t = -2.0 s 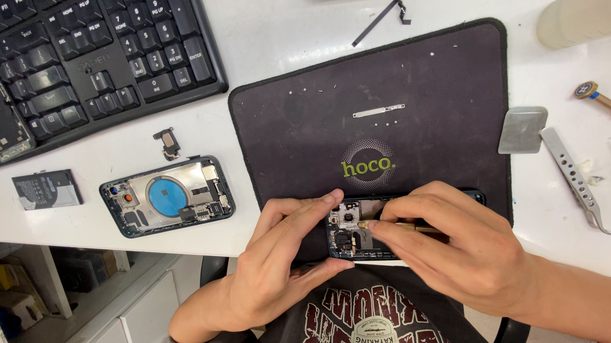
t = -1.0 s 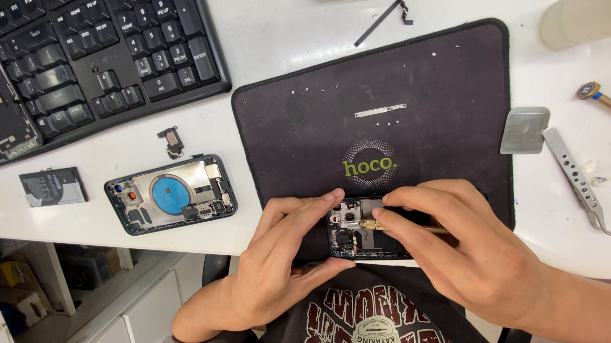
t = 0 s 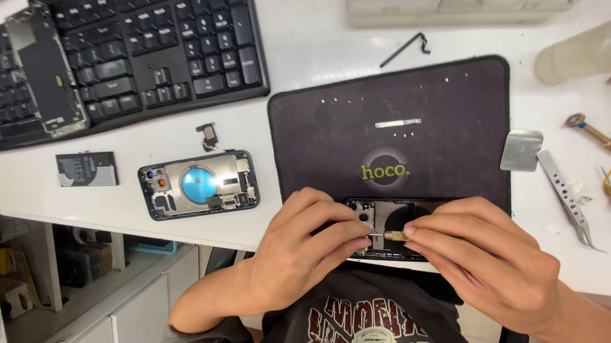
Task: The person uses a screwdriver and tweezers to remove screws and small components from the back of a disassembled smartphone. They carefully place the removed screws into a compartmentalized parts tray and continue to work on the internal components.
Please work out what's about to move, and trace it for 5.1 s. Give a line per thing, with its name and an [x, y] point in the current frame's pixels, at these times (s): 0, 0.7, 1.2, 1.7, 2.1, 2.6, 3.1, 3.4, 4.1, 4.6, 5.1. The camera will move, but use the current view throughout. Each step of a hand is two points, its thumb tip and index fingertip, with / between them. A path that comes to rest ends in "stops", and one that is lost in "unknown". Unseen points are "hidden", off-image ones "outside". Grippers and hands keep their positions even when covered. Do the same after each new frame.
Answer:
left hand: [363, 249]/[363, 229] [271, 124]/[282, 98] [330, 267]/[333, 186] [352, 262]/[353, 195] stops
right hand: [410, 247]/[412, 222] [424, 233]/[430, 211] [420, 245]/[418, 222] [411, 242]/[408, 225] [411, 244]/[412, 221] [410, 247]/[410, 224] [412, 252]/[401, 226] [407, 250]/[396, 227] [419, 264]/[402, 231] [413, 256]/[404, 224] [411, 259]/[401, 227]

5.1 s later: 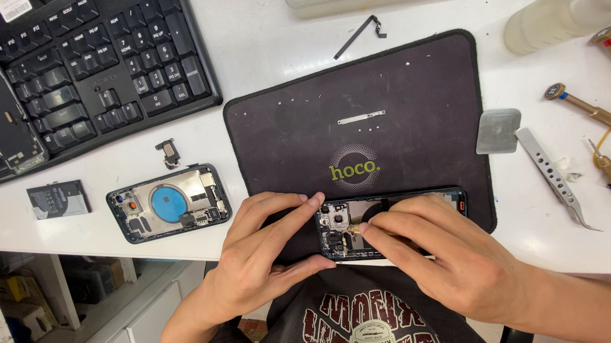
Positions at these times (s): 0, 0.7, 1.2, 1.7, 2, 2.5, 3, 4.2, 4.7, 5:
gold precision screwdriver: [391, 231] [395, 232] [391, 231] [388, 236] [386, 240] [399, 231] [410, 220] [378, 271] [367, 279] [356, 281]
phone housing with black charging coil: [392, 225] [393, 225] [392, 226] [379, 232] stops
left hand: [332, 267]/[315, 198] [332, 266]/[313, 198] [329, 267]/[310, 198] [320, 278]/[299, 204] [322, 270]/[310, 230] [263, 194]/[251, 195] [229, 137]/[223, 119] [324, 282]/[301, 210] stops
right hand: [386, 258]/[370, 226] [386, 247]/[365, 215] [382, 244]/[366, 213] [383, 242]/[378, 221] [379, 243]/[377, 224] [397, 232]/[402, 211] [409, 219]/[419, 200] [382, 280]/[395, 301] [362, 281]/[359, 299] [349, 289]/[345, 294]

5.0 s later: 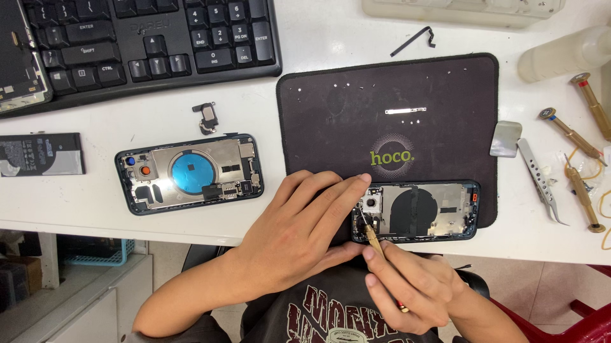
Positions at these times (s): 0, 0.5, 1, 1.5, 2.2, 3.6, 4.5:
gold precision screwdriver: [382, 259] [381, 258] [385, 257] [396, 258] [433, 250] [509, 221] [533, 174]
left hand: [361, 256]/[361, 178] [361, 254]/[361, 177] [361, 255]/[364, 177] [350, 223]/[354, 202] [354, 216]/[355, 201] [378, 264]/[390, 175] [365, 247]/[388, 176]
right hand: [372, 268]/[374, 271] [376, 268]/[378, 272] [378, 268]/[380, 271] [384, 262]/[398, 269] [429, 259]/[451, 274] [503, 227]/[525, 229] [536, 173]/[548, 167]

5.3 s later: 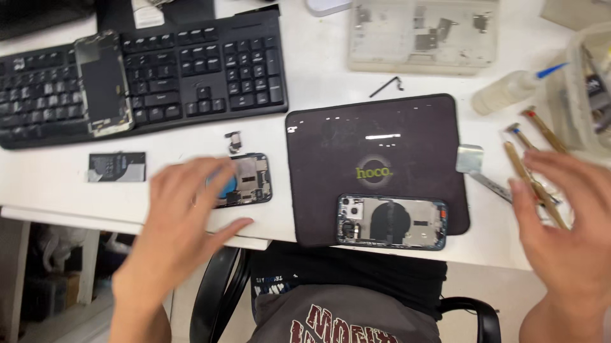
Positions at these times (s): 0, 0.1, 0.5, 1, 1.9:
phone housing with black charging coil: [391, 222] [391, 222] [390, 224] [398, 237] outside
clear squeeze bottle with blue nozzle: [506, 91] [506, 91] [506, 91] [516, 95] outside
left hand: [248, 227]/[233, 167] [297, 248]/[289, 194] [367, 263]/[367, 194] [374, 261]/[384, 204] outside
right hand: [516, 182]/[528, 171] [555, 165]/[572, 152] [558, 176]/[579, 156] [488, 113]/[551, 67] outside

